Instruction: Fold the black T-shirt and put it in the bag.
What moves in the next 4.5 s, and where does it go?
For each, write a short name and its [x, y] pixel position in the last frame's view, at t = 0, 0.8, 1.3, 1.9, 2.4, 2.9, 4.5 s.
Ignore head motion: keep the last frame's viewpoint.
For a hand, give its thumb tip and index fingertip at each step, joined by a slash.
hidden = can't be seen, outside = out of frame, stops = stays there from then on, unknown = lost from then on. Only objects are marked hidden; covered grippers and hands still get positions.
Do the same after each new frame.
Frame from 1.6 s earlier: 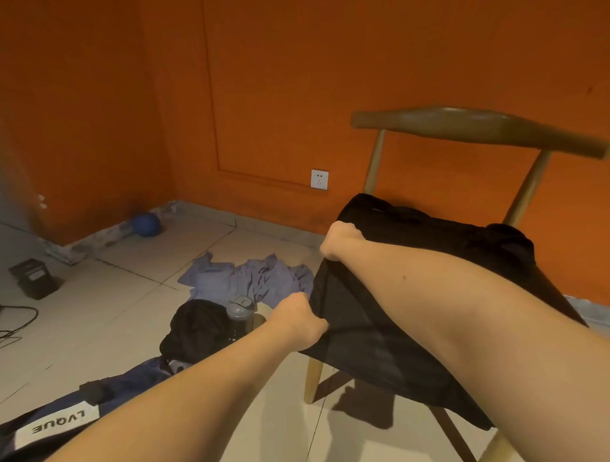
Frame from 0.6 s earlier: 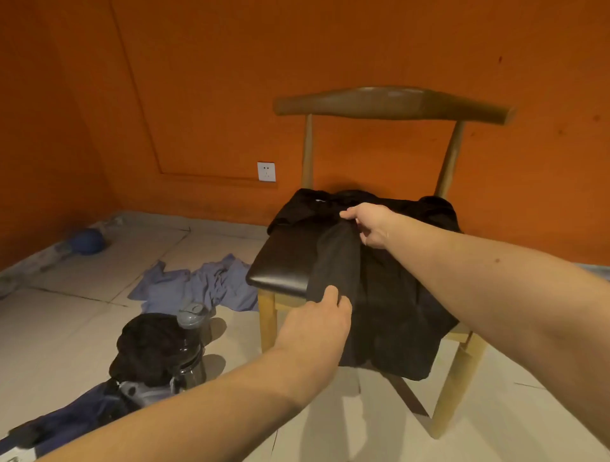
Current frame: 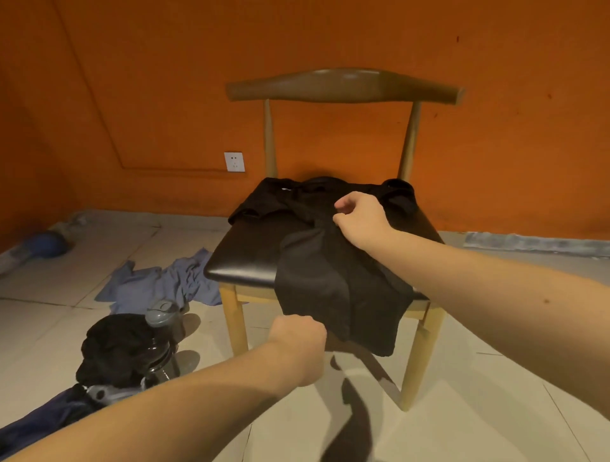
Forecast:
black T-shirt: [338, 262] [338, 256] [331, 262] [336, 266] [330, 282] [331, 251] [336, 238]
left hand: [311, 346]/[309, 342] [277, 308]/[277, 311] [288, 329]/[275, 325] [268, 346]/[266, 347] [255, 244]/[258, 246] [249, 194]/[238, 201] [304, 142]/[311, 147]
right hand: [339, 216]/[337, 206] [336, 330]/[348, 343] [307, 327]/[313, 330] [319, 348]/[334, 367] [312, 250]/[315, 253] [315, 194]/[307, 193] [328, 167]/[325, 171]

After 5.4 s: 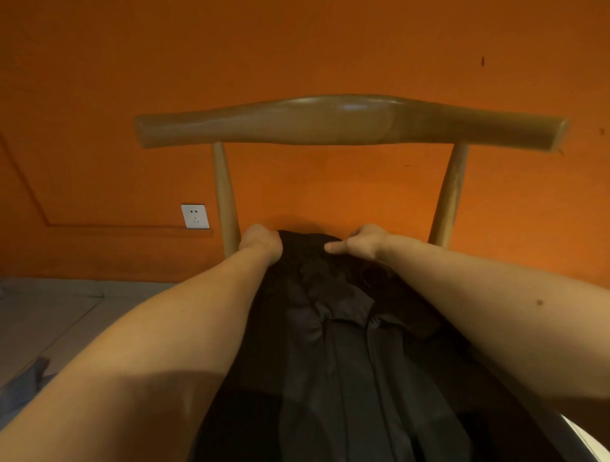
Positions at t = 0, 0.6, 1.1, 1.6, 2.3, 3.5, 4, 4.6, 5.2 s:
black T-shirt: [353, 362] [352, 364] [368, 388] [371, 389] [362, 389] [381, 387] [360, 376] [363, 387] [357, 374]
left hand: [263, 232]/[266, 238] [286, 248]/[272, 236] [363, 305]/[359, 290] [356, 287]/[346, 285] [288, 265]/[271, 243] [359, 264]/[365, 269] [335, 270]/[310, 265] [319, 289]/[314, 284] [315, 266]/[318, 264]
right hand: [325, 249]/[346, 247] [342, 237]/[348, 243] [409, 263]/[430, 270] [427, 270]/[436, 275] [442, 278]/[453, 282] [402, 230]/[398, 239] [393, 262]/[405, 264] [353, 266]/[352, 253] [362, 272]/[373, 255]

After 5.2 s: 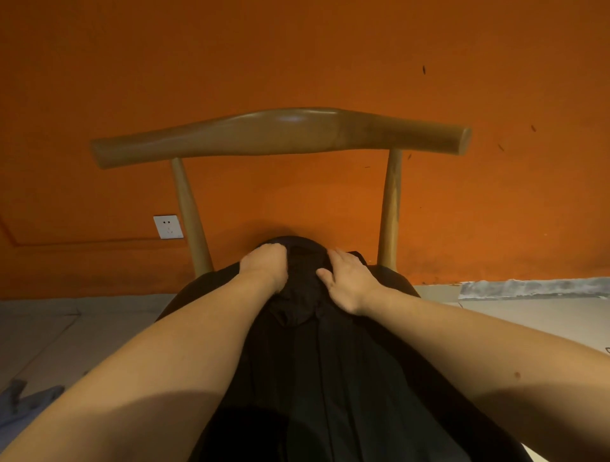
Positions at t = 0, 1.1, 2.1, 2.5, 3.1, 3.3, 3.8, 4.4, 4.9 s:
black T-shirt: [319, 362] [304, 363] [303, 367] [303, 366] [299, 372] [298, 382] [300, 433] outside outside
left hand: [277, 266]/[281, 265] [255, 250]/[258, 261] [287, 243]/[276, 250] [258, 266]/[240, 274] [237, 277]/[226, 278] [231, 284]/[219, 276] [232, 345]/[224, 325] outside outside
right hand: [320, 269]/[331, 253] [290, 284]/[278, 275] [283, 240]/[288, 252] [317, 248]/[314, 253] [280, 269]/[282, 265] [306, 289]/[301, 296] [324, 341]/[321, 323] outside outside

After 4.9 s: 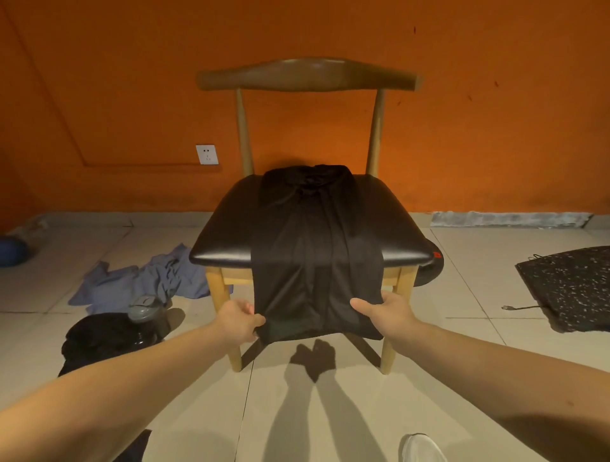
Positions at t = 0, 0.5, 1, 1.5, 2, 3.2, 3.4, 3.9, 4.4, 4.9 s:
black T-shirt: [313, 248] [316, 257] [321, 257] [315, 218] [318, 216] [320, 204] [318, 201] [311, 214] [307, 223] [315, 227]
left hand: [260, 318]/[253, 317] [257, 308]/[265, 291] [239, 308]/[274, 285] [276, 229]/[279, 233] [277, 186]/[286, 194] [289, 199]/[280, 187] [284, 243]/[286, 229] [258, 233]/[269, 223] [253, 195]/[238, 191] [266, 177]/[259, 181]
right hand: [352, 299]/[356, 297] [370, 301]/[383, 269] [413, 338]/[380, 304] [375, 236]/[365, 236] [368, 199]/[355, 199] [370, 191]/[380, 183] [368, 232]/[366, 215] [365, 245]/[359, 247] [356, 196]/[365, 190] [356, 179]/[357, 180]

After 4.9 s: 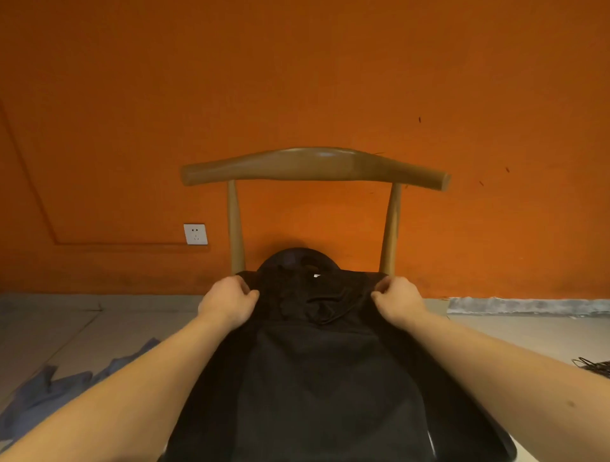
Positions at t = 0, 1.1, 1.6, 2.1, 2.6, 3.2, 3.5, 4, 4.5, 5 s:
black T-shirt: [322, 362] [320, 345] [305, 384] [310, 401] [352, 409] [350, 408] [352, 410] [335, 419] [327, 419] [344, 427]
left hand: [258, 289]/[249, 294] [273, 248]/[251, 229] [246, 362]/[239, 302] [242, 406]/[233, 404] [318, 435]/[347, 375] [339, 383]/[338, 372] [320, 375]/[332, 367] [345, 351]/[338, 351] [348, 335]/[347, 355] [347, 337]/[344, 342]
right hand: [374, 292]/[375, 292] [340, 253]/[362, 236] [359, 355]/[359, 343] [382, 404]/[382, 394] [395, 375]/[380, 368] [359, 408]/[359, 399] [391, 396]/[378, 388] [346, 394]/[369, 400] [361, 362]/[372, 384] [399, 371]/[417, 383]

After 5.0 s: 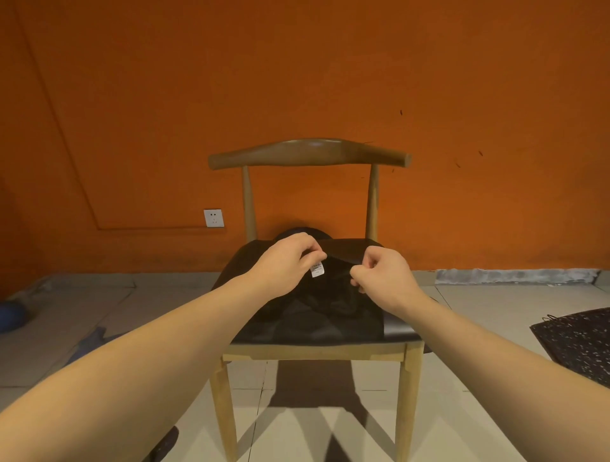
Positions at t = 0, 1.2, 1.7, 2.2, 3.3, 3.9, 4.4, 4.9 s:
black T-shirt: [322, 303] [337, 305] [317, 303] [317, 303] [313, 309] [295, 326] [195, 389] outside
left hand: [323, 250]/[323, 256] [317, 305]/[320, 307] [285, 317]/[287, 318] [304, 272]/[298, 261] [276, 295]/[248, 295] [251, 297]/[241, 303] [172, 333]/[159, 335] outside/[4, 446]
right hand: [357, 272]/[366, 277] [381, 314]/[363, 304] [365, 326]/[353, 319] [328, 271]/[336, 254] [345, 295]/[370, 295] [339, 300]/[345, 277] [218, 345]/[201, 355] outside

